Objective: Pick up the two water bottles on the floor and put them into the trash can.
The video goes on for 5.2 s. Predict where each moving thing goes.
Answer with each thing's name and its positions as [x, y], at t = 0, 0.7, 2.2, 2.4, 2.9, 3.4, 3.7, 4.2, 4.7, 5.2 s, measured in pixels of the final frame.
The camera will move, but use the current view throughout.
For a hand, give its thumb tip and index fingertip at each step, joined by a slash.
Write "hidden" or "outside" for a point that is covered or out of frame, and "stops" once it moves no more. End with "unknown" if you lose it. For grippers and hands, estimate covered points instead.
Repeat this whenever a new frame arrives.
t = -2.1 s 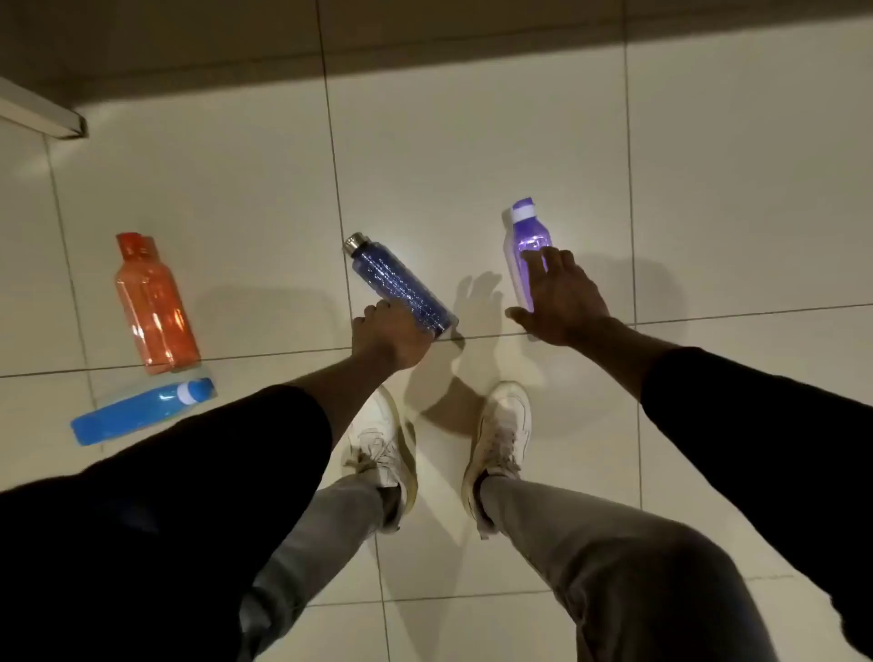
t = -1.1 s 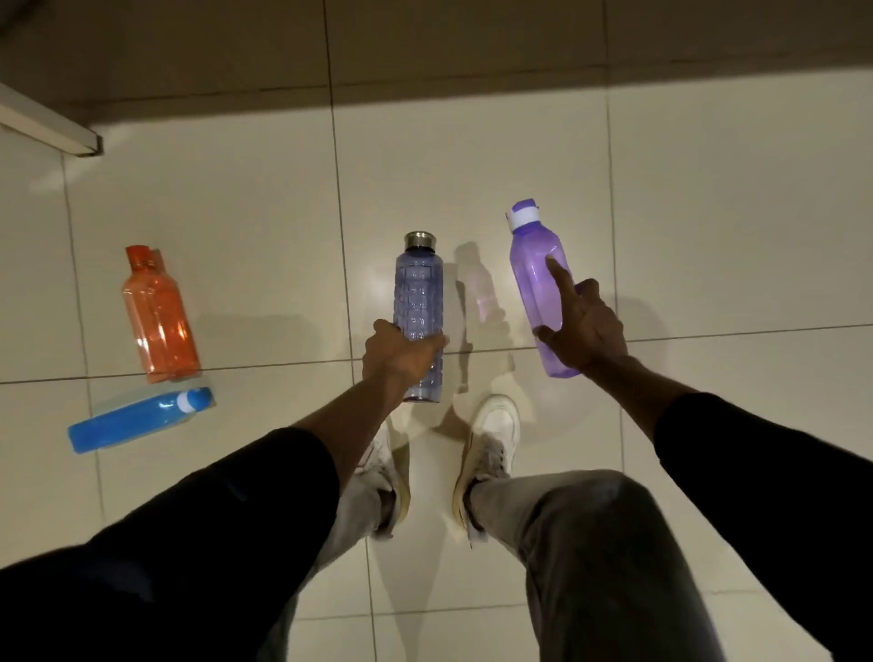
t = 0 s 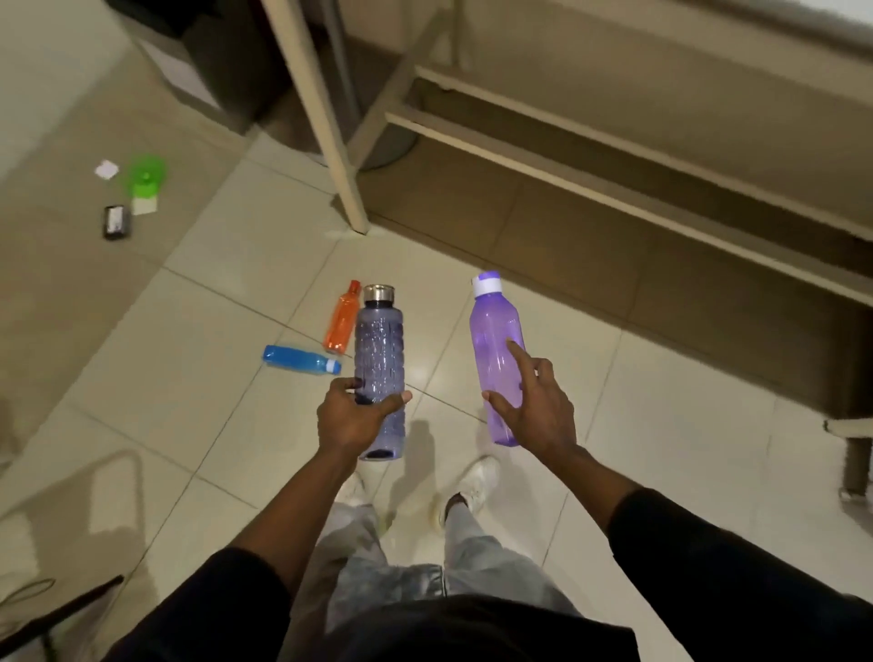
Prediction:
dark blue textured bottle with steel cap: [379, 373] [171, 427] outside outside outside [3, 151] [43, 105] [84, 62] [109, 20] [148, 24]
purple plastic bottle: [499, 358] [303, 377] [108, 297] [101, 279] [100, 206] [119, 155] [145, 133] [169, 100] [193, 66] [211, 64]
left hand: [402, 394]/[358, 385] [147, 459]/[115, 449] outside outside outside outside outside outside outside outside
right hand: [482, 394]/[507, 347] [231, 432]/[258, 374] outside outside outside outside outside/[21, 2] outside outside outside

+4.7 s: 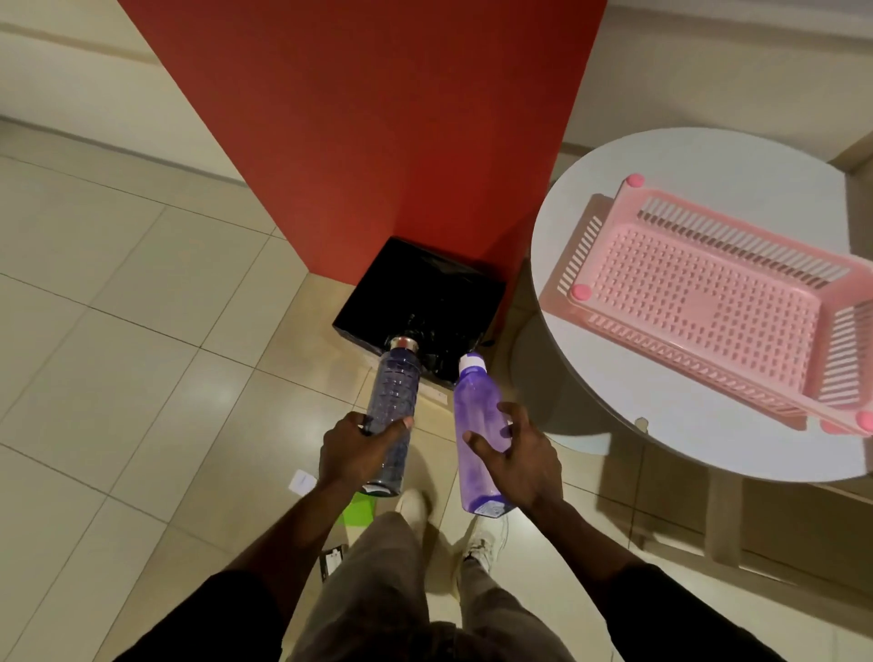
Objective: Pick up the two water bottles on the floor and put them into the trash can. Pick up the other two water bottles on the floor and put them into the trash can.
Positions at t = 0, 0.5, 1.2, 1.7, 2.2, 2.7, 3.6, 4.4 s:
dark blue textured bottle with steel cap: [390, 416] [392, 366] [410, 323] [419, 334] [419, 334] [419, 334] hidden hidden
purple plastic bottle: [480, 435] [465, 394] [461, 344] [443, 347] [443, 347] [443, 347] hidden hidden
left hand: [409, 417]/[380, 431] [400, 331]/[372, 346] [408, 299]/[383, 303] [410, 356]/[402, 315] [449, 397]/[471, 348] [503, 483]/[552, 438] outside outside
right hand: [469, 430]/[501, 406] [436, 341]/[463, 334] [427, 298]/[454, 300] [425, 362]/[448, 345] [497, 409]/[533, 404] [535, 533]/[585, 553] outside outside

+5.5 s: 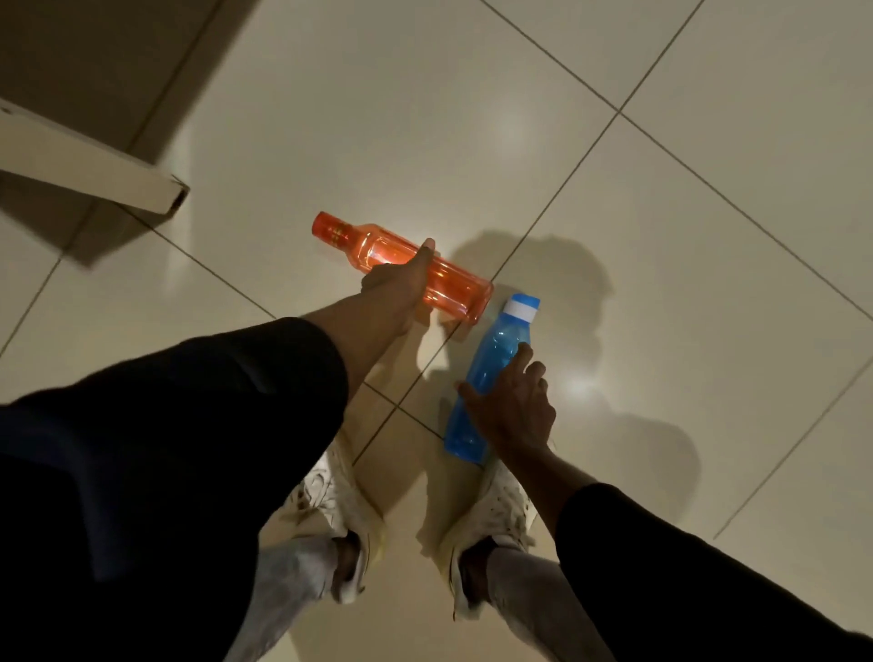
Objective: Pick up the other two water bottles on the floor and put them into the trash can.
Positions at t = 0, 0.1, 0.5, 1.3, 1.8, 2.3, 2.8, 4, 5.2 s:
orange plastic bottle: [406, 269] [406, 268] [383, 288] hidden hidden hidden hidden outside outside
blue square bottle with white collar: [491, 378] [490, 381] [510, 395] hidden hidden hidden hidden outside outside
left hand: [434, 243]/[412, 282] [441, 244]/[419, 278] [413, 287]/[374, 302] unknown
right hand: [460, 383]/[523, 344] [464, 374]/[527, 332] [480, 399]/[551, 325] unknown

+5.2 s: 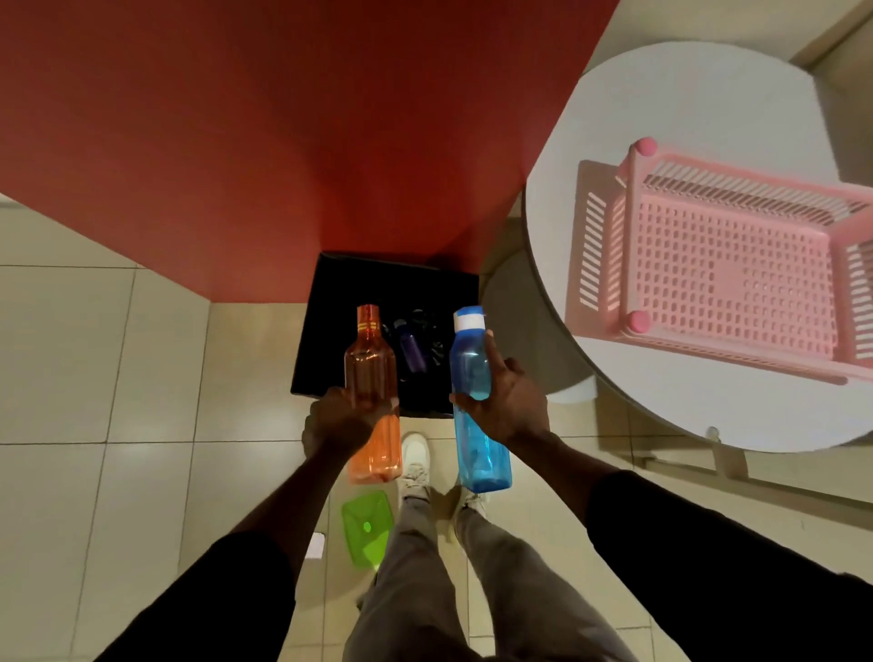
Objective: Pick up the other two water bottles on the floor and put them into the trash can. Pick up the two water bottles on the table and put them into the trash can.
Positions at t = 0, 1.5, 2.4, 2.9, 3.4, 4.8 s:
orange plastic bottle: [372, 396] [365, 342] [365, 342] [365, 342] hidden hidden
blue square bottle with white collar: [479, 401] [417, 344] [417, 344] [417, 344] hidden hidden
left hand: [396, 397]/[358, 401] [402, 402]/[372, 339] [528, 475]/[535, 393] [614, 559]/[641, 469] outside/[795, 650] outside
right hand: [451, 393]/[487, 330] [418, 381]/[441, 335] [571, 474]/[632, 439] [665, 589]/[730, 579] outside outside

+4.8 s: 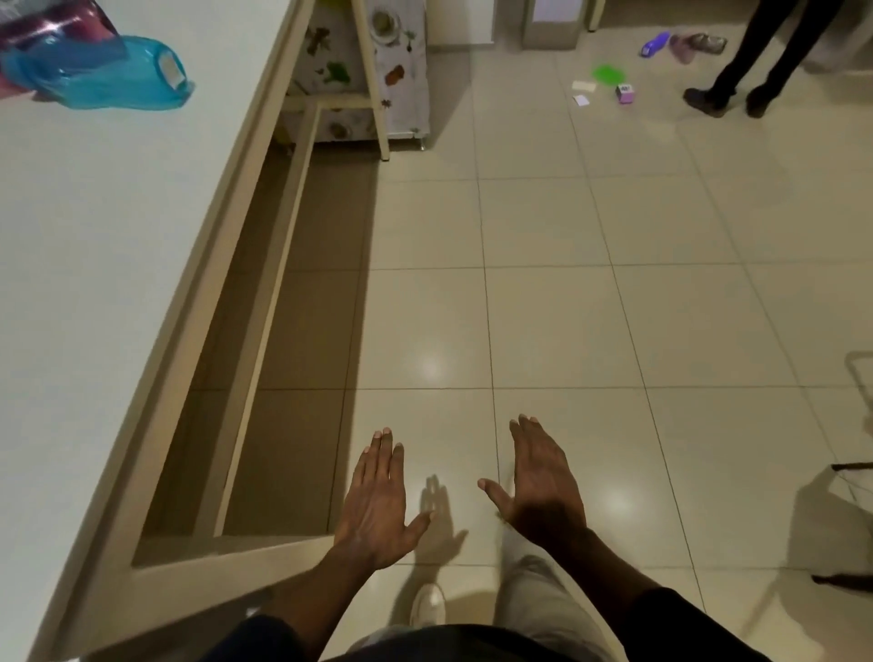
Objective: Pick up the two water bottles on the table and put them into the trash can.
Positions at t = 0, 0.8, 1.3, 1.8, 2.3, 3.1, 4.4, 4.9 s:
teal curved plastic bottle: [98, 72] [98, 72] [98, 72] [98, 72] [101, 88] [156, 95] [473, 550] outside
maroon bottle with steel cap: [48, 27] [48, 27] [48, 27] [48, 27] [44, 24] [129, 9] [386, 466] outside
left hand: [436, 499]/[394, 437] [393, 200]/[339, 167] [213, 46]/[141, 47] [140, 19]/[73, 35] [118, 51]/[76, 80] [179, 44]/[156, 109] [470, 503]/[495, 571] outside
right hand: [486, 475]/[518, 429] [393, 194]/[404, 150] [277, 66]/[264, 24] outside [90, 38]/[61, 2] [200, 1]/[170, 43] [427, 433]/[366, 453] outside

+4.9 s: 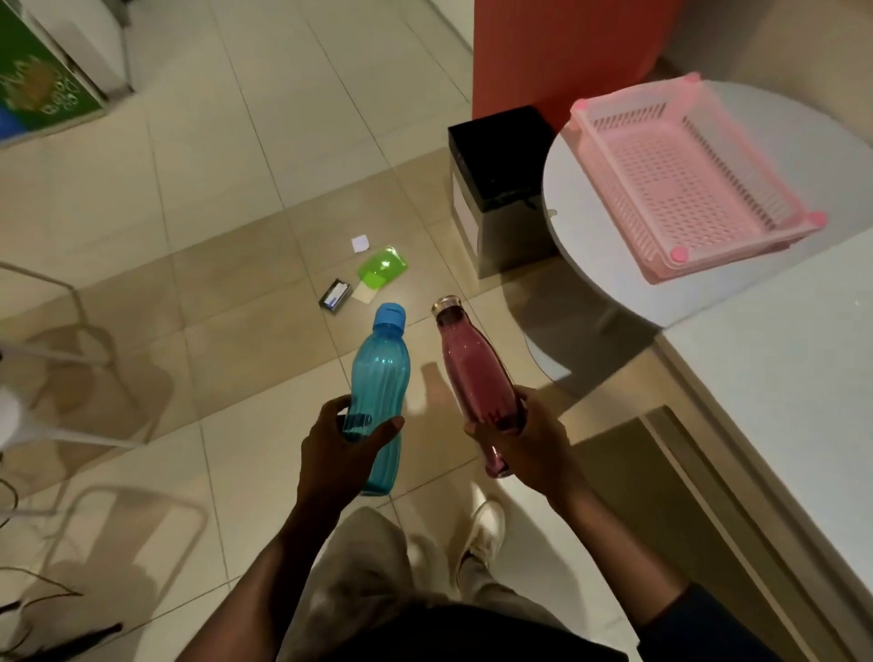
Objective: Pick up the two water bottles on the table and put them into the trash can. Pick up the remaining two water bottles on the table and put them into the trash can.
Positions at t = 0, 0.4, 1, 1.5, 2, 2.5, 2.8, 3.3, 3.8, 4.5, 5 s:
teal curved plastic bottle: [378, 399] [365, 298] [363, 166] [397, 119] [437, 87] [454, 88] [469, 105] [486, 127] [504, 138] [497, 145] [497, 145]
maroon bottle with steel cap: [477, 385] [456, 297] [435, 180] [461, 139] [481, 101] [493, 89] [496, 121] [508, 149] [514, 152] hidden hidden
left hand: [398, 418]/[353, 393] [377, 299]/[346, 290] [364, 159]/[347, 155] [404, 104]/[385, 102] [440, 72]/[426, 71] [454, 70]/[446, 70] [469, 90]/[460, 90] [487, 115]/[478, 114] [499, 132]/[489, 120] [465, 131]/[488, 106] [462, 127]/[500, 111]
right hand: [467, 427]/[497, 400] [433, 312]/[471, 302] [406, 169]/[443, 175] [440, 120]/[472, 131] [461, 81]/[489, 96] [470, 66]/[494, 83] [483, 96]/[495, 121] [497, 129]/[506, 150] [493, 142]/[505, 167] [481, 116]/[504, 143] [483, 113]/[511, 144]

